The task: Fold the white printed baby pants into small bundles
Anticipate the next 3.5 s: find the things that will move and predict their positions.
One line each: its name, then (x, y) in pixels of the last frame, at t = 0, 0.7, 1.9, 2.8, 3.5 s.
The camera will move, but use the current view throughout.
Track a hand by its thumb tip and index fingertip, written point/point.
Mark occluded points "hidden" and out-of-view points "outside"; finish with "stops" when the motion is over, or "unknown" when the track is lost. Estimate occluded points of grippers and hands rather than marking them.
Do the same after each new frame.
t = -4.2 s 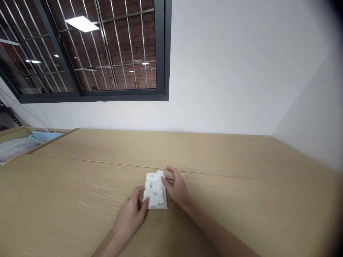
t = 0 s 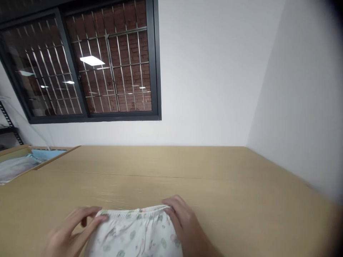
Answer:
white printed baby pants: (135, 234) (155, 211) (159, 204) (160, 211) (158, 211)
right hand: (169, 208)/(162, 208) (174, 183)/(170, 183) (174, 176)/(172, 177) (173, 176)/(171, 177) (172, 175)/(170, 175)

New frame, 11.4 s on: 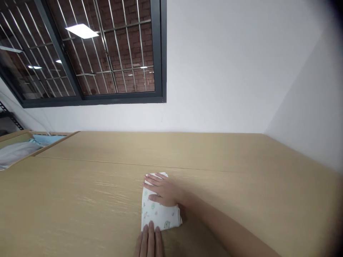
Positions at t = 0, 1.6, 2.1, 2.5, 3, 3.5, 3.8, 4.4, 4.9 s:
white printed baby pants: (159, 206) (157, 184) (158, 182) (157, 183) (157, 183) (157, 183) (158, 182) (159, 179) (158, 183)
left hand: (161, 244)/(158, 227) (146, 181)/(142, 183) (145, 180)/(144, 175) (163, 190)/(155, 172) (162, 193)/(153, 176) (159, 195)/(150, 175) (160, 197)/(154, 178) (151, 181)/(149, 181) (149, 190)/(149, 187)
right hand: (149, 200)/(141, 187) (166, 175)/(166, 179) (166, 174)/(167, 171) (152, 193)/(147, 175) (157, 187)/(155, 173) (165, 183)/(162, 171) (166, 194)/(160, 178) (166, 171)/(167, 162) (160, 165)/(160, 161)

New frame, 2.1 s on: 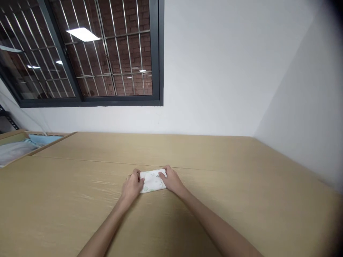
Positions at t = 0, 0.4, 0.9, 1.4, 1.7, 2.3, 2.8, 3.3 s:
left hand: (141, 178)/(140, 174) (158, 187)/(151, 170) (157, 190)/(149, 175) (154, 192)/(146, 174) (155, 194)/(150, 176) (146, 179)/(145, 178) (145, 188)/(145, 185) (163, 209)/(162, 193)
right hand: (161, 173)/(162, 170) (147, 190)/(143, 174) (153, 185)/(151, 172) (160, 181)/(158, 170) (161, 191)/(155, 176) (161, 169)/(162, 161) (155, 164)/(156, 161) (148, 195)/(138, 190)

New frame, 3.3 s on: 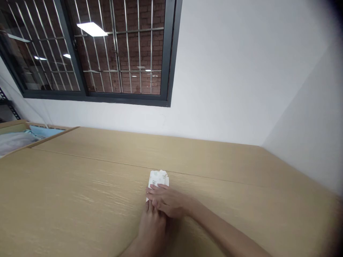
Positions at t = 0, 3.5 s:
white printed baby pants: (158, 184) (132, 240)
right hand: (154, 203)/(143, 195) (162, 182)/(151, 182)

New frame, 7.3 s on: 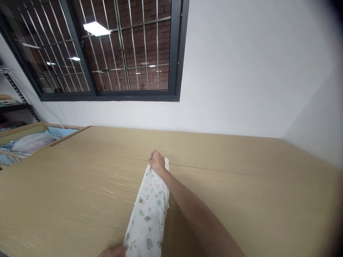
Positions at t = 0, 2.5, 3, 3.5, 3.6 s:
white printed baby pants: (150, 211) (169, 209) (172, 209) (175, 209) (177, 202)
right hand: (153, 160)/(151, 156) (178, 254)/(182, 251) unknown

